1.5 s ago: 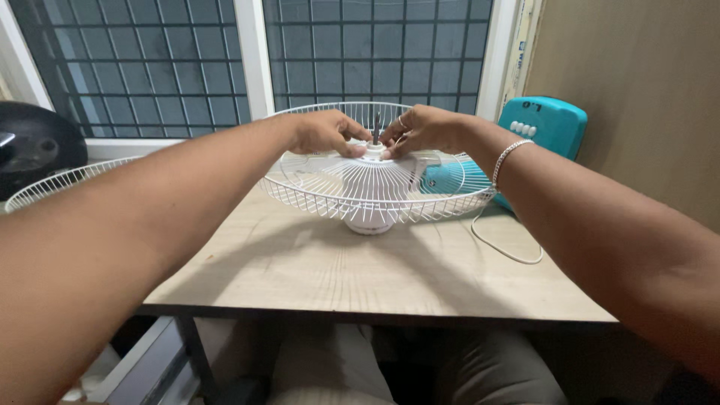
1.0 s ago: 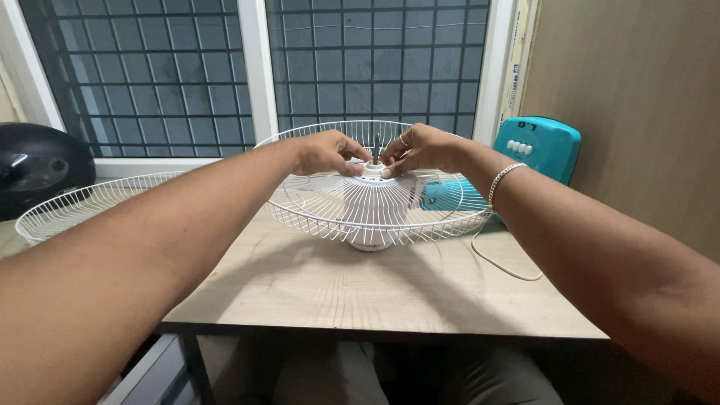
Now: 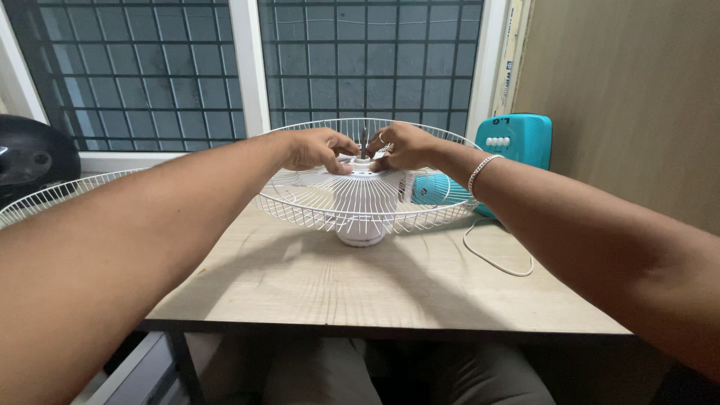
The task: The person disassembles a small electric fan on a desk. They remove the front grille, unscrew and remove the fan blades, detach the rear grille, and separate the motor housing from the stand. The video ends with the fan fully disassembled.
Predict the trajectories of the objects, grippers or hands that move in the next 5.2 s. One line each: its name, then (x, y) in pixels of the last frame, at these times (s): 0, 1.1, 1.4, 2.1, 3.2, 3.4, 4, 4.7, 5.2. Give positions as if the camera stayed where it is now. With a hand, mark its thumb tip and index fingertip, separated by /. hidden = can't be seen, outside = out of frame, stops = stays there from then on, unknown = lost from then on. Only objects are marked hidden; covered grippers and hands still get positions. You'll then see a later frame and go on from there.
left hand: (346, 176)/(358, 152) (356, 166)/(361, 155) (351, 170)/(361, 144) (356, 167)/(343, 159) (352, 163)/(347, 158) stops
right hand: (372, 172)/(365, 156) (374, 168)/(367, 155) (375, 170)/(371, 157) (377, 170)/(366, 154) (379, 170)/(370, 155) (385, 169)/(374, 154) (380, 170)/(373, 154) (375, 169)/(365, 140) (380, 166)/(371, 148)

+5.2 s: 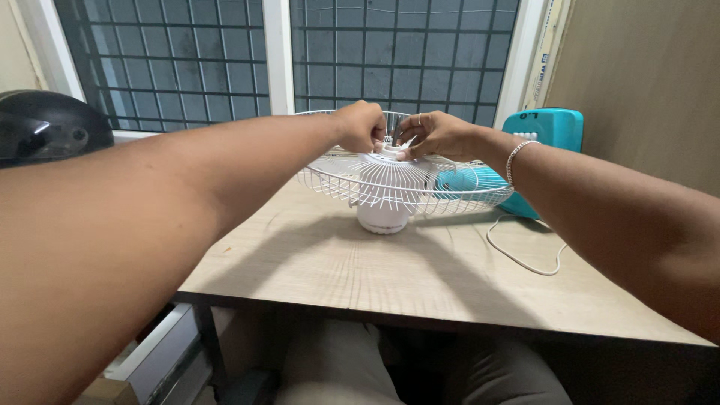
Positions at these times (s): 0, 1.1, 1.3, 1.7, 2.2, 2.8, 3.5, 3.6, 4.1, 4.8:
left hand: (376, 150)/(374, 145) (384, 165)/(370, 155) (383, 165)/(368, 156) (386, 165)/(373, 156) (383, 164)/(378, 155) (382, 163)/(382, 145) (381, 168)/(374, 153) (381, 167)/(375, 153) (376, 163)/(375, 153) (373, 159)/(371, 153)
right hand: (404, 157)/(395, 138) (403, 159)/(392, 145) (402, 159)/(396, 143) (405, 158)/(400, 144) (407, 155)/(397, 143) (405, 157)/(396, 146) (406, 152)/(401, 144) (406, 152)/(402, 145) (391, 162)/(400, 151) (397, 158)/(391, 149)

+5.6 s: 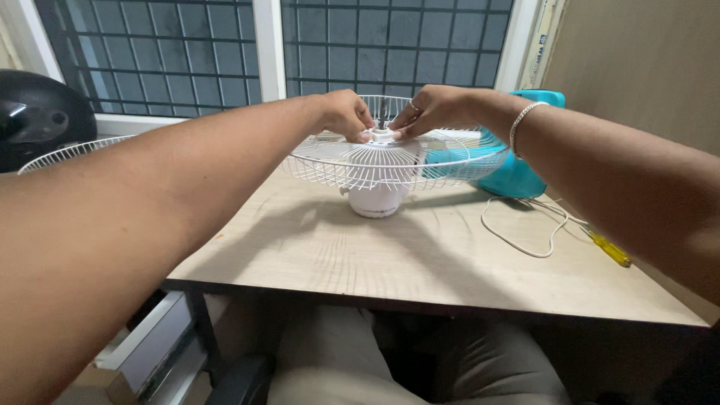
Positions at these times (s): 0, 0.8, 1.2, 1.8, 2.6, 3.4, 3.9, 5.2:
right hand: (400, 141)/(392, 128) (399, 141)/(394, 128) (403, 139)/(396, 129) (412, 131)/(398, 127) stops

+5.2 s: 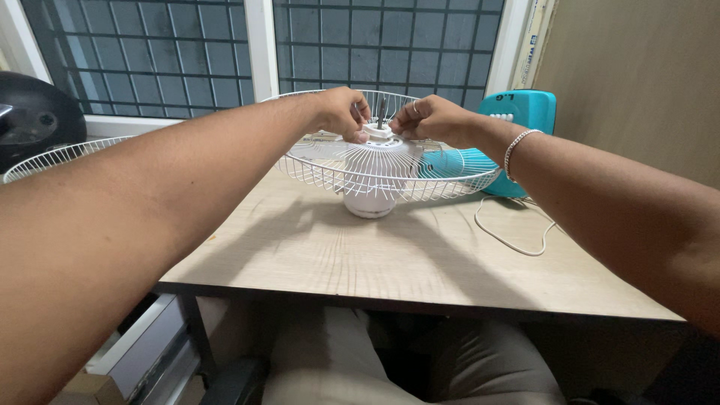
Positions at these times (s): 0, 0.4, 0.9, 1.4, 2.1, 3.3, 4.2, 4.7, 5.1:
white plastic locking ring nut: (378, 132) (378, 132) (378, 131) (377, 132) (378, 131) (377, 132) (380, 114) (379, 105) (378, 102)
left hand: (364, 143)/(367, 122) (363, 145)/(358, 135) (363, 142)/(363, 125) (364, 145)/(361, 133) (364, 144)/(361, 134) (360, 147)/(363, 131) (370, 135)/(369, 113) (370, 118)/(366, 99) (372, 115)/(368, 93)
right hand: (411, 136)/(395, 130) (419, 138)/(391, 122) (407, 138)/(389, 120) (393, 134)/(389, 125) (394, 141)/(386, 118) (391, 146)/(384, 121) (389, 119)/(382, 107) (388, 113)/(379, 98) (386, 116)/(379, 97)

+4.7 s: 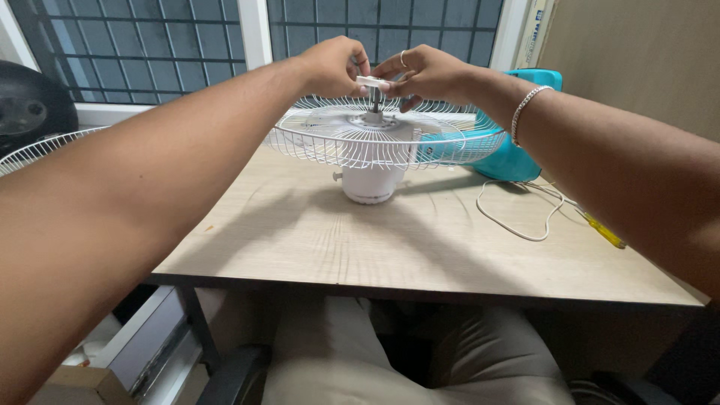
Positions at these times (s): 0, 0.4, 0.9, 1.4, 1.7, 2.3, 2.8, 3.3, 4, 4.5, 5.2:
white plastic locking ring nut: (374, 82) (373, 78) (371, 61) (336, 5) (250, 9) (142, 145) (182, 229) (160, 238) (165, 220) (158, 219) (145, 217)
left hand: (364, 96)/(360, 76) (366, 93)/(362, 69) (366, 73)/(367, 55) (328, 8)/(330, 10) (230, 3)/(228, 14) (118, 149)/(107, 126) (181, 234)/(159, 234) (138, 236)/(131, 237) (174, 231)/(167, 213) (205, 208)/(201, 197) (230, 131)/(260, 151)
right hand: (383, 90)/(374, 75) (381, 93)/(373, 74) (380, 76)/(371, 53) (354, 9)/(355, 15) outside (181, 175)/(164, 119) (230, 256)/(214, 213) (234, 242)/(220, 225) (241, 238)/(220, 225) (243, 227)/(228, 220) (338, 198)/(334, 189)

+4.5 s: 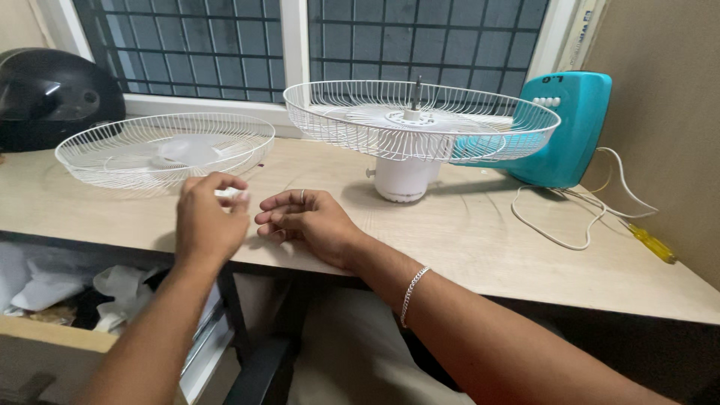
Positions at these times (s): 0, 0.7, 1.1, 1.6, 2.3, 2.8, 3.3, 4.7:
white wire rear fan grille: (412, 119) (412, 119) (412, 119) (411, 115) (413, 100) (409, 68) (375, 40) (243, 112)
left hand: (245, 197)/(242, 187) (272, 124)/(297, 145) (228, 67)/(257, 106) (273, 60)/(280, 109) (316, 58)/(329, 76) (283, 28)/(315, 48) (214, 10)/(241, 46) (131, 124)/(127, 146)
right hand: (279, 218)/(266, 209) (371, 194)/(367, 185) (564, 139)/(544, 144) (568, 83)/(558, 125) (533, 107)/(528, 112) (537, 94)/(533, 89) (513, 70)/(504, 70) (336, 114)/(344, 120)

